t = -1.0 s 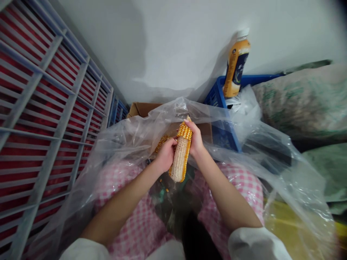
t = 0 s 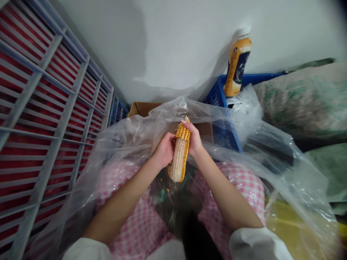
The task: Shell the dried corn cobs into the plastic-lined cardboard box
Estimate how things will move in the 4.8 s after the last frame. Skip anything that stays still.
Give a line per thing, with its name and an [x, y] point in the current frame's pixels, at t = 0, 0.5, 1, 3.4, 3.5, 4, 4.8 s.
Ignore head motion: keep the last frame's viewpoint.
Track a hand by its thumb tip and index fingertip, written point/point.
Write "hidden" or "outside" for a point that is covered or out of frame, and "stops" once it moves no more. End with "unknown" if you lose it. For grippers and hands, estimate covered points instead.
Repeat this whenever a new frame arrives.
partly shelled dried corn cob: [179, 151] [182, 149] [182, 150] [190, 147] [192, 143] [186, 146] [183, 148]

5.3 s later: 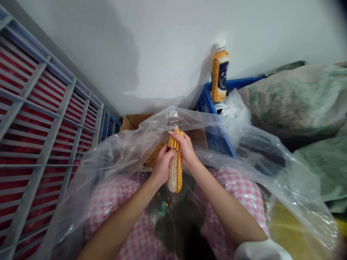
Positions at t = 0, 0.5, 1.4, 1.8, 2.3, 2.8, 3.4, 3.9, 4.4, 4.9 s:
left hand: [176, 153]/[176, 148] [178, 152]/[177, 147] [177, 153]/[176, 147] [175, 147]/[175, 146] [175, 151]/[176, 148] [171, 147]/[172, 148] stops

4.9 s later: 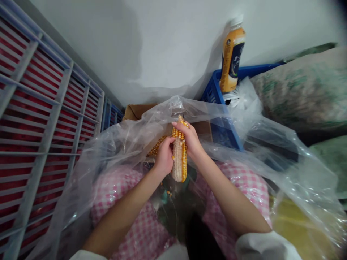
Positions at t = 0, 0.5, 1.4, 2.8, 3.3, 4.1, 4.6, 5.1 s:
right hand: [174, 123]/[179, 128] [174, 123]/[179, 127] [172, 125]/[178, 130] [175, 123]/[179, 128] [173, 124]/[178, 130] [170, 127]/[175, 131] [170, 126]/[176, 131] [168, 129]/[176, 132]

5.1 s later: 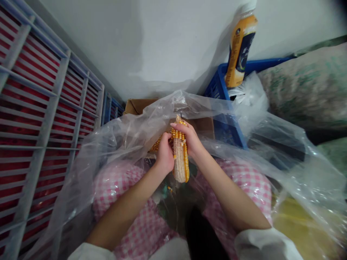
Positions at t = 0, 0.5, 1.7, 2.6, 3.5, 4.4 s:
partly shelled dried corn cob: [180, 150] [180, 150] [189, 134] [183, 140] stops
left hand: [171, 130]/[173, 136] [177, 129]/[181, 130] [194, 148]/[179, 129] [177, 129]/[182, 137] [180, 129]/[182, 142] [180, 128]/[184, 141]
right hand: [171, 125]/[179, 128] [176, 121]/[180, 125] [201, 111]/[197, 118] [183, 119]/[184, 121] [186, 119]/[187, 121] [186, 118]/[187, 121]

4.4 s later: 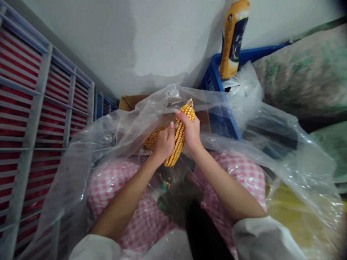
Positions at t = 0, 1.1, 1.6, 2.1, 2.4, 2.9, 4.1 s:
partly shelled dried corn cob: [178, 135] [177, 141] [177, 143] [178, 143] [178, 142] [175, 145] [175, 144]
left hand: [172, 123]/[178, 136] [165, 121]/[178, 134] [165, 120]/[180, 129] [170, 126]/[179, 132] [170, 123]/[179, 127] [170, 121]/[179, 124] [173, 124]/[182, 123]
right hand: [178, 112]/[180, 115] [173, 118]/[177, 121] [174, 115]/[178, 121] [172, 117]/[177, 122] [172, 116]/[177, 121] [173, 115]/[176, 119] [173, 113]/[177, 118]

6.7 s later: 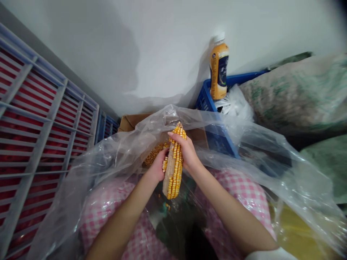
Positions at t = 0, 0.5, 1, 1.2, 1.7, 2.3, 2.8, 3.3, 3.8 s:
partly shelled dried corn cob: [174, 163] [174, 163] [176, 161] [180, 161] [199, 152] [188, 150] [185, 147] [186, 156] [185, 149]
right hand: [170, 133]/[174, 138] [170, 133]/[175, 138] [173, 131]/[175, 137] [182, 125]/[181, 132] [221, 114]/[204, 121] [197, 117]/[194, 124] [187, 123]/[190, 127] [191, 122]/[190, 129] [193, 120]/[192, 126]

